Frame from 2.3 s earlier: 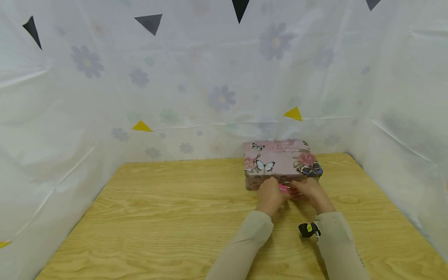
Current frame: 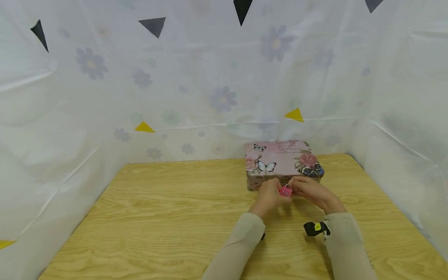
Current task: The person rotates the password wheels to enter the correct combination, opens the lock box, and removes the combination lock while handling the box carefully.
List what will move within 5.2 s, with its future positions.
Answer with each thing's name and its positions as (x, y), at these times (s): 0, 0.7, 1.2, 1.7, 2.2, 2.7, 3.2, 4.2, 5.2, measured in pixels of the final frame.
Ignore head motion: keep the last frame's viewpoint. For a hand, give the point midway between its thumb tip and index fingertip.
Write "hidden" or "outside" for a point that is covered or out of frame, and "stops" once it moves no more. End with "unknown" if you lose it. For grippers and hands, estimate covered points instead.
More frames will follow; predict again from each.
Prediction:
pink combination padlock: (286, 191) (286, 191) (285, 190) (281, 188) (280, 188) (269, 187) (255, 185) (224, 187) (228, 193)
left hand: (288, 197) (289, 197) (287, 196) (284, 193) (283, 192) (271, 187) (255, 184) (223, 188) (228, 196)
right hand: (291, 185) (293, 186) (292, 185) (287, 185) (286, 188) (274, 184) (261, 181) (230, 187) (235, 195)

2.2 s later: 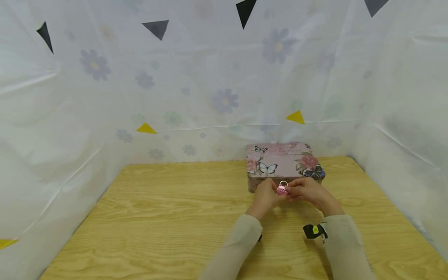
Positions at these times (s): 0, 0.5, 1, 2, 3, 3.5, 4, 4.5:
pink combination padlock: (281, 190) (270, 188) (256, 187) (225, 189) (229, 194) (230, 194) (229, 194) hidden
left hand: (284, 194) (272, 189) (256, 185) (224, 189) (229, 197) stops
right hand: (287, 190) (275, 186) (262, 182) (231, 188) (236, 196) (234, 197) (234, 199) unknown

